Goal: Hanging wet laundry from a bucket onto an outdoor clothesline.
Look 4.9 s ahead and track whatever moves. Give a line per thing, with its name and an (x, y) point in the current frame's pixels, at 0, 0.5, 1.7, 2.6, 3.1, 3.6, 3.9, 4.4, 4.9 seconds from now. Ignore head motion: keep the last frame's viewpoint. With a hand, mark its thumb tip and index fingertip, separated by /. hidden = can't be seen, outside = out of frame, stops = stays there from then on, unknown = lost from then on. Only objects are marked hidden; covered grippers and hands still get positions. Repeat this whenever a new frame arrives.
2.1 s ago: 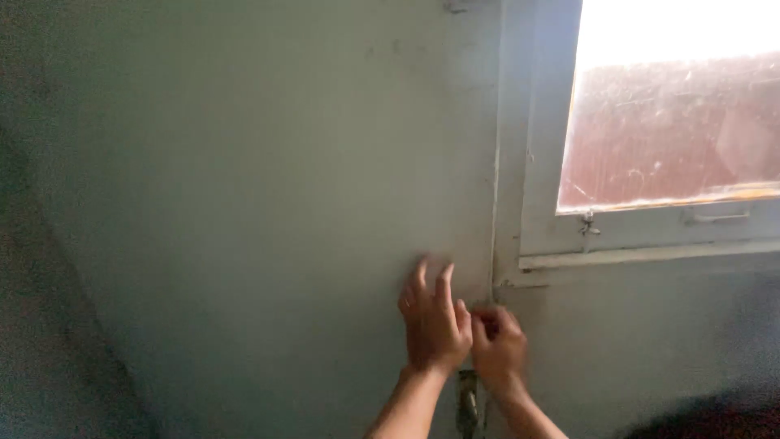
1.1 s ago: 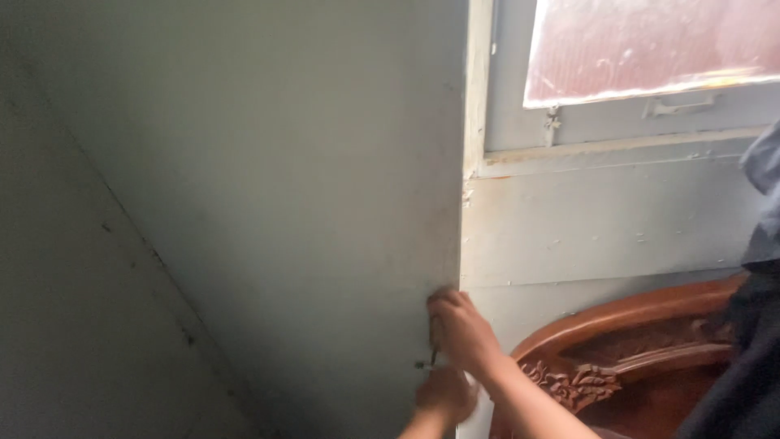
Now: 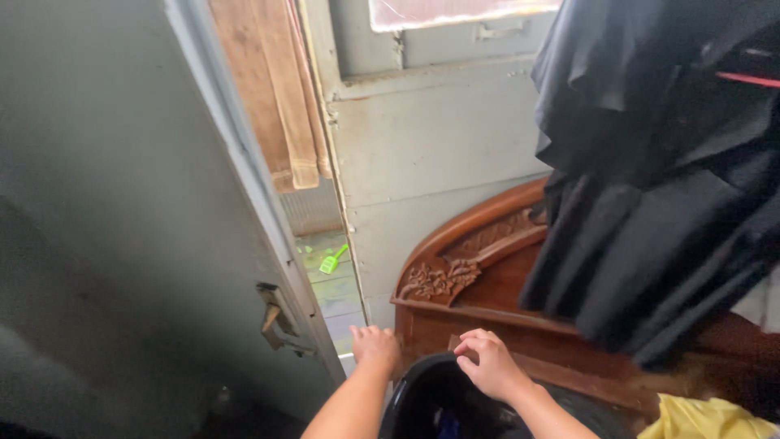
pale green wooden door: (140, 219) (149, 239) (164, 322) hidden hidden hidden hidden (299, 342) (299, 342)
black plastic laundry bucket: (487, 412) (487, 412) (487, 412) (487, 412) (481, 436) outside (485, 434) outside outside
left hand: (391, 356)/(383, 335) (343, 373)/(337, 348) (309, 416)/(290, 412) (377, 379)/(363, 395) (395, 372)/(414, 408) (422, 335)/(424, 345) (477, 394)/(489, 354) (452, 400)/(473, 366) (436, 379)/(446, 337)
right hand: (462, 359)/(461, 353) (479, 390)/(480, 381) (514, 397)/(515, 374) (501, 393)/(508, 373) (533, 424)/(545, 409) (547, 438)/(559, 424) (583, 433)/(605, 423) outside outside

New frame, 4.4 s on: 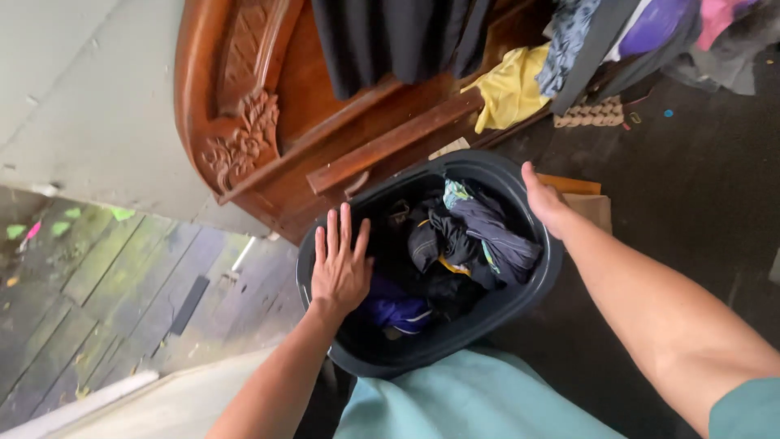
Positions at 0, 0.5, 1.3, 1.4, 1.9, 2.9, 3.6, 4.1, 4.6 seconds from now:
black plastic laundry bucket: (429, 265) (440, 268) (429, 271) (435, 266) (397, 249) (395, 282) (371, 281) (370, 275) (370, 265)
dark navy T-shirt: (494, 232) (494, 232) (494, 232) (494, 232) (494, 232) (494, 232) (494, 232) (438, 276) (446, 253)
left hand: (368, 263)/(362, 220) (342, 265)/(317, 223) (347, 282)/(366, 284) (344, 283)/(363, 284) (321, 271)/(335, 266) (237, 273)/(272, 275) (250, 242)/(245, 227) (304, 219)/(301, 199) (312, 220)/(317, 203)
right hand: (528, 165)/(535, 187) (508, 198)/(524, 202) (506, 197)/(518, 198) (509, 199)/(528, 202) (488, 208)/(526, 214) (487, 257)/(492, 251) (435, 233)/(449, 207) (388, 242)/(399, 230) (420, 230)/(444, 212)

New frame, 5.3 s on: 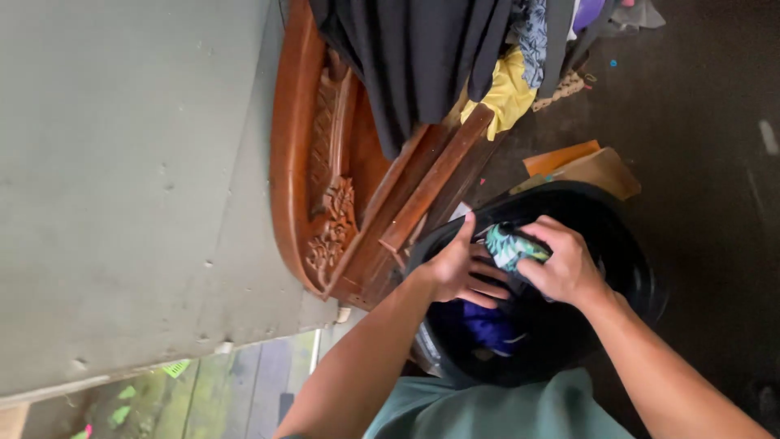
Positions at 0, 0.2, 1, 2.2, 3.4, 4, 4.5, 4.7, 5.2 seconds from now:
dark navy T-shirt: (522, 249) (488, 268) (307, 231) outside outside outside hidden hidden outside
brown towel: (42, 435) (42, 435) (42, 435) (42, 435) (42, 435) outside outside outside outside
left hand: (468, 213)/(493, 255) (457, 213)/(507, 275) (160, 265)/(259, 275) outside outside outside unknown
right hand: (524, 257)/(521, 233) (491, 278)/(481, 251) (249, 207)/(257, 151) outside outside unknown

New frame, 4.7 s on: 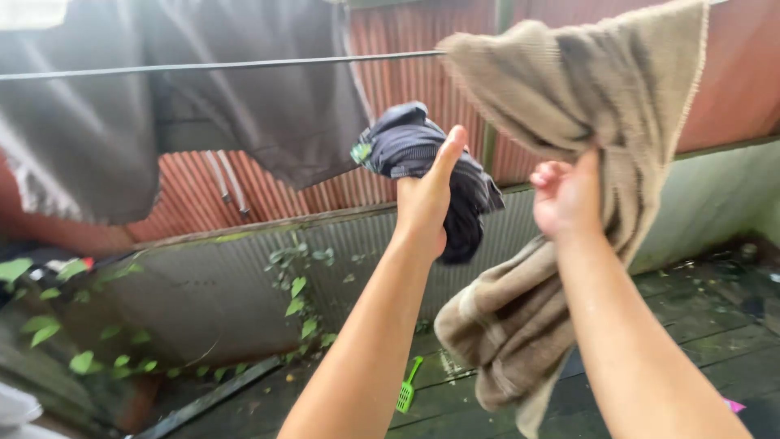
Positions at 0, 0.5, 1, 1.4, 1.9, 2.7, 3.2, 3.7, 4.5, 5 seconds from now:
dark navy T-shirt: (427, 171) (458, 209) (417, 249) (421, 322) (374, 280) (388, 308) (404, 277) (375, 280) (408, 264) (387, 238)
brown towel: (579, 183) (764, 176) (592, 271) stops
left hand: (457, 135)/(450, 141) (462, 166)/(471, 176) (384, 253)/(383, 263) (385, 260)/(385, 259) (300, 225)/(313, 231) (312, 260)/(299, 260) (285, 298)/(262, 254) (232, 236)/(247, 237) (236, 188)/(251, 200) (267, 170)/(248, 127)
right hand: (597, 141)/(561, 145) (777, 157)/(683, 150) (445, 244)/(443, 237) (408, 257)/(401, 232) (465, 212)/(462, 216) (451, 187)/(449, 177) (528, 144)/(523, 139) (532, 165)/(505, 180) (584, 156)/(586, 167) (569, 154)/(545, 145)

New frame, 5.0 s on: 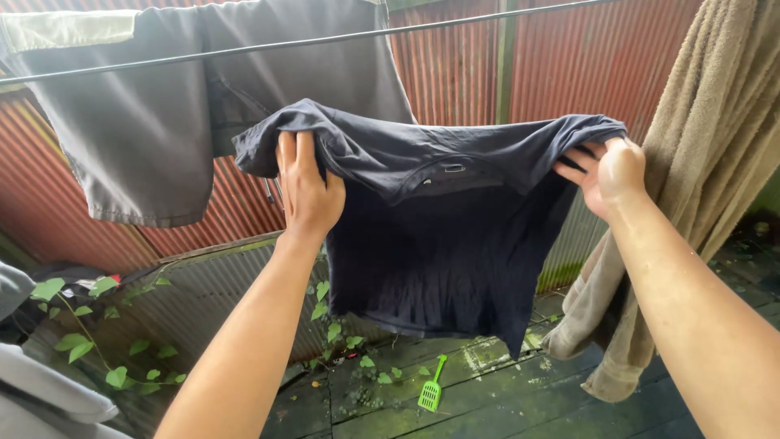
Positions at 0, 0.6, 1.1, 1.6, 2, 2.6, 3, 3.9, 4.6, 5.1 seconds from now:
dark navy T-shirt: (439, 226) (482, 163) (529, 90) (553, 42) (587, 67) (589, 62) (584, 56) (568, 59) (568, 74) (568, 74)
left hand: (327, 165)/(311, 124) (412, 71)/(375, 26) (438, 24)/outside outside outside (435, 15)/(423, 27) outside (447, 25)/(443, 18) (450, 173)/(448, 176) (483, 210)/(470, 200)
right hand: (608, 134)/(583, 129) (598, 60)/(631, 11) (578, 12)/outside outside outside outside outside outside (587, 118)/(604, 110) (595, 172)/(627, 150)

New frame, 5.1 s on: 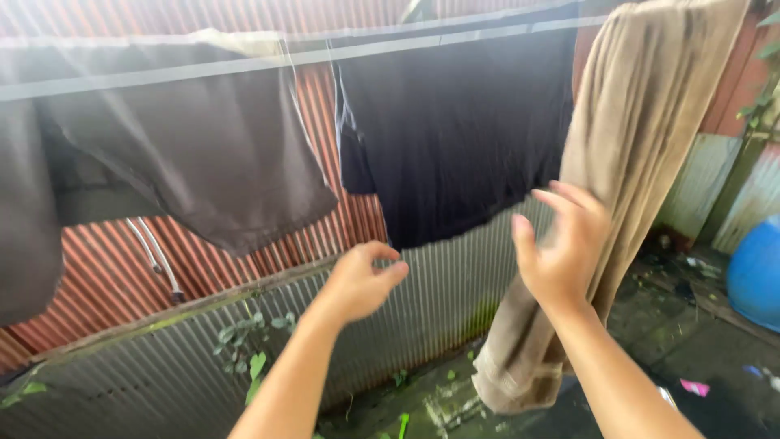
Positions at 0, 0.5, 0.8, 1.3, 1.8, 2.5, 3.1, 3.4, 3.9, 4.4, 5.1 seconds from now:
dark navy T-shirt: (453, 128) (453, 128) (453, 128) (453, 128) (453, 128) (464, 132) (468, 127) (432, 134) (328, 172) (314, 168) (314, 168)
brown towel: (615, 183) (651, 192) (652, 204) (233, 298) outside outside outside outside outside outside hidden
gray drawstring shorts: (128, 159) (128, 159) (128, 159) (128, 159) (128, 159) (128, 159) outside outside outside outside hidden
left hand: (406, 267)/(393, 255) (646, 238)/(545, 192) (546, 202)/(531, 188) (97, 313)/(49, 323) (512, 210)/(506, 192) (337, 31)/(287, 4) outside outside (92, 90)/(91, 101) (345, 257)/(316, 225) outside
right hand: (513, 219)/(540, 194) (559, 271)/(564, 259) (570, 255)/(559, 255) (559, 143)/(567, 120) (551, 128)/(554, 105) (476, 61)/(480, 15) (396, 39)/(390, 31) (312, 38)/(306, 38) (154, 57)/(153, 51) (366, 250)/(362, 234) outside

